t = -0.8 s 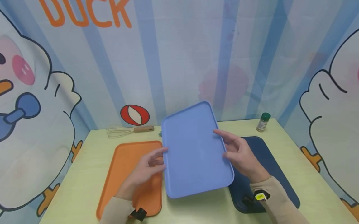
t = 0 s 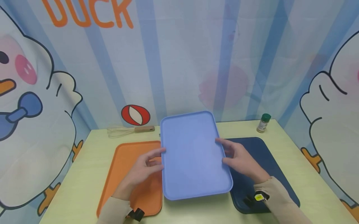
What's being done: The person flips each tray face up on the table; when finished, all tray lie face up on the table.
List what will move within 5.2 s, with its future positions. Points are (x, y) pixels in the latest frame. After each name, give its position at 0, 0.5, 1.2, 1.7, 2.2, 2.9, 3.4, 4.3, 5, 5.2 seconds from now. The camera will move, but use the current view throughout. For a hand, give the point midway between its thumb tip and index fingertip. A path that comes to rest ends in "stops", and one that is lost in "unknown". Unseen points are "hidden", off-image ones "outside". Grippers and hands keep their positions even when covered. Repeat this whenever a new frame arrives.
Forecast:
light blue tray: (194, 154) (194, 158) (194, 162) (194, 163) (193, 165) (194, 167) (195, 169) stops
left hand: (166, 153) (167, 155) (169, 158) (168, 158) (168, 159) (171, 159) (173, 159) (178, 163) (181, 161) (186, 161)
right hand: (216, 146) (216, 152) (215, 156) (214, 156) (213, 157) (214, 160) (213, 163) (212, 164) (213, 163) (217, 159)

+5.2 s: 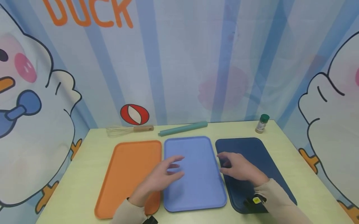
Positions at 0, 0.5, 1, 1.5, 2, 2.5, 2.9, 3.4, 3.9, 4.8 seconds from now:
left hand: (184, 160) (201, 162) (213, 157) (224, 159) (232, 158) (236, 159) (236, 159) (238, 160) (238, 161) (233, 154)
right hand: (215, 159) (231, 157) (246, 156) (258, 160) (261, 162) stops

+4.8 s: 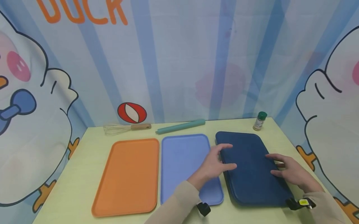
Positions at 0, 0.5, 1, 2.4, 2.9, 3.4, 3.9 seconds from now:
dark navy tray: (252, 168) (252, 167) (251, 166) (249, 163) (248, 163) (247, 162) (244, 161)
left hand: (230, 152) (225, 147) (224, 147) (224, 139) (226, 139) (229, 139) (231, 136)
right hand: (260, 160) (259, 159) (256, 159) (225, 167) (227, 170) (230, 167) (232, 165)

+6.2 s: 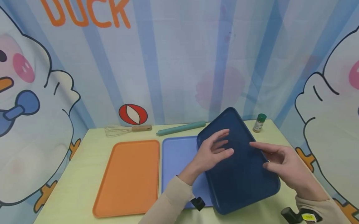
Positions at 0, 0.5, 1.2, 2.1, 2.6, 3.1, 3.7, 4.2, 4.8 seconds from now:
dark navy tray: (237, 161) (237, 155) (237, 148) (236, 147) (235, 148) (238, 153) (244, 159) (245, 161) (246, 162)
left hand: (226, 137) (210, 139) (206, 148) (205, 149) (206, 149) (209, 152) (215, 156) (219, 157) (223, 159)
right hand: (250, 150) (254, 147) (256, 144) (257, 142) (254, 145) (254, 150) (259, 158) (261, 162) (263, 163)

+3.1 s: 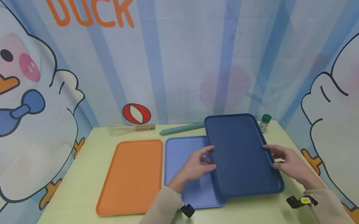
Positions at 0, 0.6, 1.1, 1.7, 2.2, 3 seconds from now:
dark navy tray: (242, 154) (248, 160) (249, 162) (250, 164) stops
left hand: (212, 153) (218, 157) (222, 158) (226, 160) (229, 160) (235, 162)
right hand: (259, 152) (263, 160) (265, 163) (267, 164) stops

